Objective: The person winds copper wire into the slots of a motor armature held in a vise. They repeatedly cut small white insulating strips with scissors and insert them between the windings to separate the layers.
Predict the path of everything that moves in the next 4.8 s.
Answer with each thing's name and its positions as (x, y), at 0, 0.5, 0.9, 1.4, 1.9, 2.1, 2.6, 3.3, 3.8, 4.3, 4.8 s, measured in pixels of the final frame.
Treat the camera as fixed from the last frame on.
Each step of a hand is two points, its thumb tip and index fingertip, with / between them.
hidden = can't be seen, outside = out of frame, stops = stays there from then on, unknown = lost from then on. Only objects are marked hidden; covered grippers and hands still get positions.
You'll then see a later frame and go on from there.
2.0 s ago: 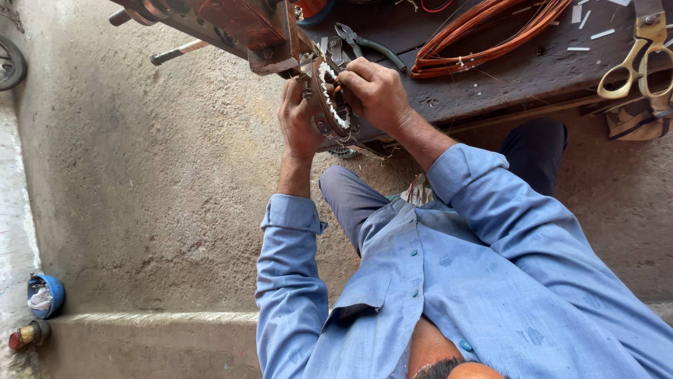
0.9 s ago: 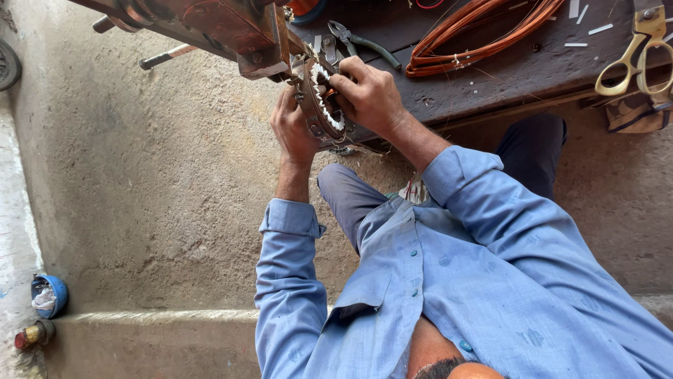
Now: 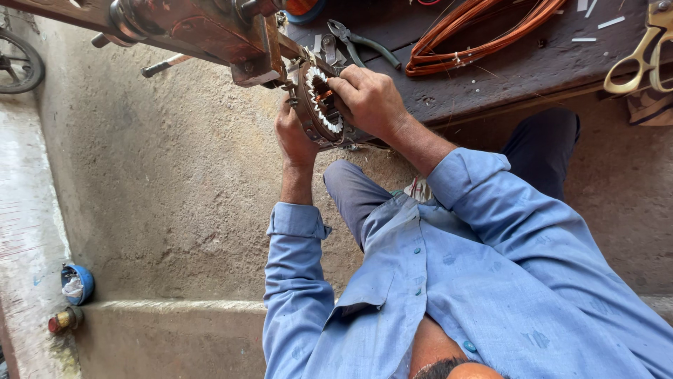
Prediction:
small copper winding coil: (326, 95) (329, 94) (334, 92) (329, 79) (329, 78) (334, 82) (333, 79) (336, 88) (336, 81) (336, 84) (337, 88)
left hand: (324, 118)/(309, 93) (315, 115)/(305, 101) (295, 101)/(309, 102) (320, 94)/(314, 80) (328, 96)/(323, 76) (323, 95)/(322, 75) (320, 100)/(317, 86) (329, 107)/(318, 86) (319, 103)/(321, 88) (325, 100)/(311, 84) (332, 101)/(317, 86)
right hand: (337, 98)/(333, 80) (335, 100)/(342, 88) (342, 92)/(348, 89) (336, 80)/(333, 71) (337, 81)/(334, 67) (340, 79)/(336, 65) (340, 77)/(337, 68) (341, 88)/(336, 73) (344, 81)/(340, 71) (347, 88)/(340, 82) (342, 83)/(343, 74)

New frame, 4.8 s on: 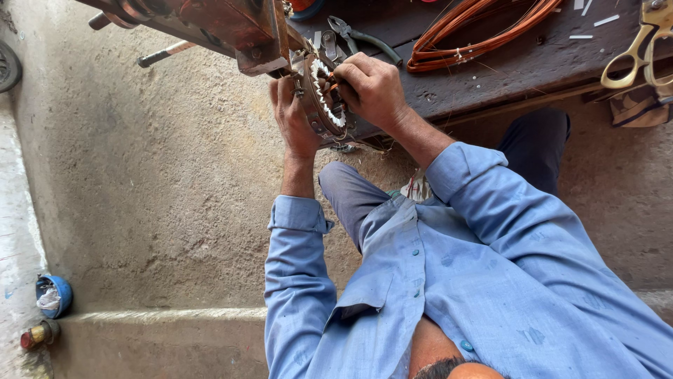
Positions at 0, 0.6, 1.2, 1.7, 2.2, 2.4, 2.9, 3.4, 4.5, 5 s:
small copper winding coil: (332, 86) (332, 94) (326, 95) (324, 98) (328, 87) (328, 80) (332, 86) stops
left hand: (327, 100)/(312, 84) (327, 106)/(320, 88) (324, 108)/(307, 92) (308, 105)/(305, 100) (302, 96)/(300, 86) (318, 102)/(305, 84) (323, 98)/(313, 84) (323, 104)/(322, 83) (318, 98)/(308, 79) (324, 102)/(316, 85)
right hand: (337, 81)/(338, 72) (341, 92)/(333, 77) (334, 92)/(336, 83) (332, 97)/(338, 91) (337, 85)/(340, 77) (338, 78)/(340, 69) (341, 80)/(330, 71) (344, 78)/(332, 68) (336, 80)/(338, 71) (334, 75)/(337, 69)

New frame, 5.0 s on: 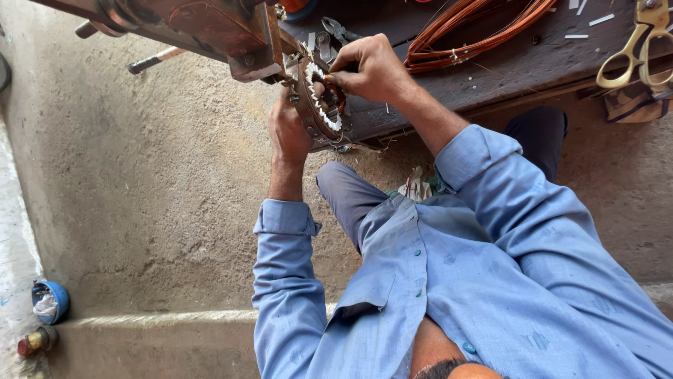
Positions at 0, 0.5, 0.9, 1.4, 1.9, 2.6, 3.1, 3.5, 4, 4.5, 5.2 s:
small white insulating paper piece: hidden hidden outside outside outside outside outside outside outside outside (585, 32)
small copper winding coil: (332, 88) (332, 86) (329, 80) (324, 74) (337, 71) (337, 80) (326, 91) (330, 83) (326, 82) (332, 89) (332, 89)
left hand: (321, 103)/(312, 87) (308, 99)/(305, 92) (335, 74)/(333, 72) (356, 58)/(350, 53) (366, 52)/(367, 56) (359, 54)/(361, 59) (345, 59)/(345, 65) (327, 76)/(328, 82) (307, 87)/(301, 74) (286, 110)/(281, 100) (414, 158)/(406, 157)
right hand: (330, 76)/(333, 70) (332, 73)/(336, 66) (362, 65)/(348, 65) (378, 53)/(367, 48) (383, 65)/(371, 50) (388, 48)/(387, 38) (368, 49)/(366, 44) (346, 65)/(349, 66) (331, 66)/(332, 67) (359, 69)/(361, 63) (566, 6)/outside

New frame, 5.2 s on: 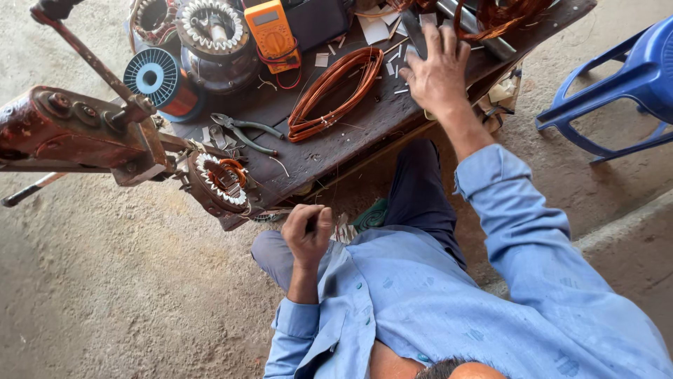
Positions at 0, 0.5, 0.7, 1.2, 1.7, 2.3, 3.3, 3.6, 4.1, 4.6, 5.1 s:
brass-handled scissors: (416, 40) (416, 40) (416, 40) (435, 70) (439, 117) (425, 145) (429, 153) (427, 152) (426, 150) (426, 150) (438, 131)
small white insulating paper piece: (407, 89) (411, 111) (407, 110) (399, 111) (396, 97) (410, 99) (408, 96) (410, 97) (414, 94) (415, 93) (394, 93)
left hand: (327, 208)/(321, 209) (375, 165)/(369, 159) (386, 129)/(378, 107) (399, 116)/(400, 104) (399, 97)/(395, 88) (412, 102)/(410, 90) (403, 96)/(402, 84) (406, 96)/(403, 88) (409, 94)/(405, 87) (410, 93)/(406, 87) (396, 96)/(393, 74)
right hand: (398, 72)/(408, 57) (406, 121)/(408, 114) (413, 110)/(416, 106) (420, 102)/(428, 91) (428, 140)/(439, 150) (414, 179)/(419, 187) (426, 188)/(424, 189) (418, 187)/(420, 187) (416, 182)/(419, 187) (413, 180)/(420, 188) (436, 162)/(434, 166)

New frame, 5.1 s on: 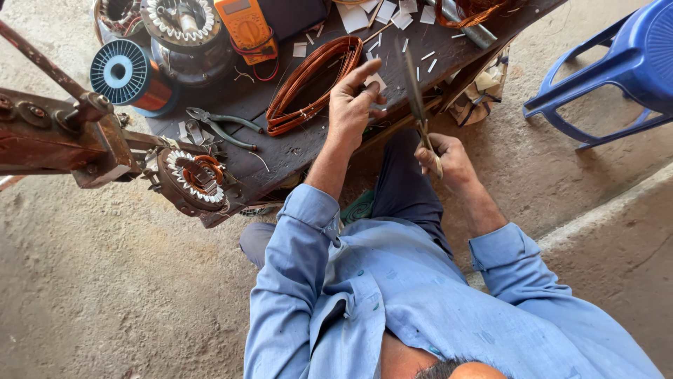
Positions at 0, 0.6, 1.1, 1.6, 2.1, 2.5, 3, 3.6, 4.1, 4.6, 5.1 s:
brass-handled scissors: (421, 121) (403, 143) (403, 142) (433, 111) (412, 55) stops
small white insulating paper piece: (374, 83) (387, 83) (383, 87) (367, 104) (345, 119) (332, 181) (318, 199) (303, 203) (296, 207) (270, 214) (217, 153)
left hand: (378, 85)/(375, 63) (381, 84)/(378, 72) (381, 87)/(378, 76) (362, 108)/(358, 88) (338, 124)/(332, 105) (330, 182)/(327, 169) (323, 206)/(316, 196) (311, 211)/(300, 199) (299, 214)/(291, 207) (273, 218)/(268, 215) (188, 204)/(187, 200)
right hand: (419, 152)/(419, 156) (391, 173)/(402, 177) (393, 173)/(403, 183) (418, 139)/(442, 144) (413, 87)/(417, 65) (333, 184)/(324, 170) (324, 203)/(316, 194) (310, 204)/(303, 194) (301, 212)/(298, 202) (273, 220)/(269, 211) (224, 155)/(222, 149)

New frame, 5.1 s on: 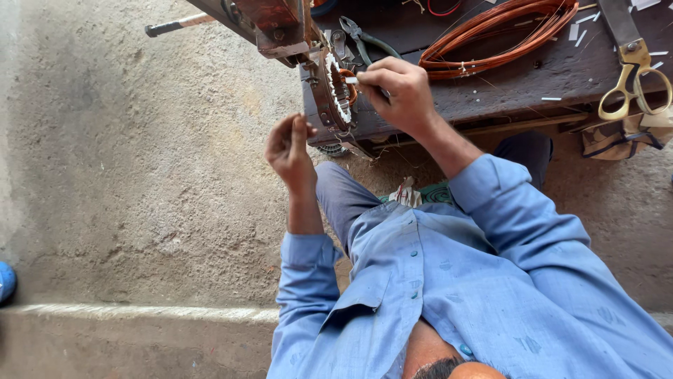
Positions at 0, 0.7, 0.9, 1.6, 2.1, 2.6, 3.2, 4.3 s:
small white insulating paper piece: (351, 80) (341, 72) (340, 72) (336, 73) (340, 72) (338, 75) (336, 78) (329, 78)
left hand: (299, 119)/(299, 115) (319, 92)/(318, 83) (318, 92)/(317, 85) (317, 93)/(317, 89) (316, 92)/(316, 82) (320, 97)/(318, 88) (316, 97)/(317, 91) (312, 98)/(312, 91)
right hand: (357, 85)/(359, 78) (347, 76)/(351, 69) (346, 81)/(350, 73) (339, 76)/(339, 70) (346, 78)/(348, 70) (343, 84)/(344, 78) (342, 79)/(340, 69) (337, 83)/(335, 75)

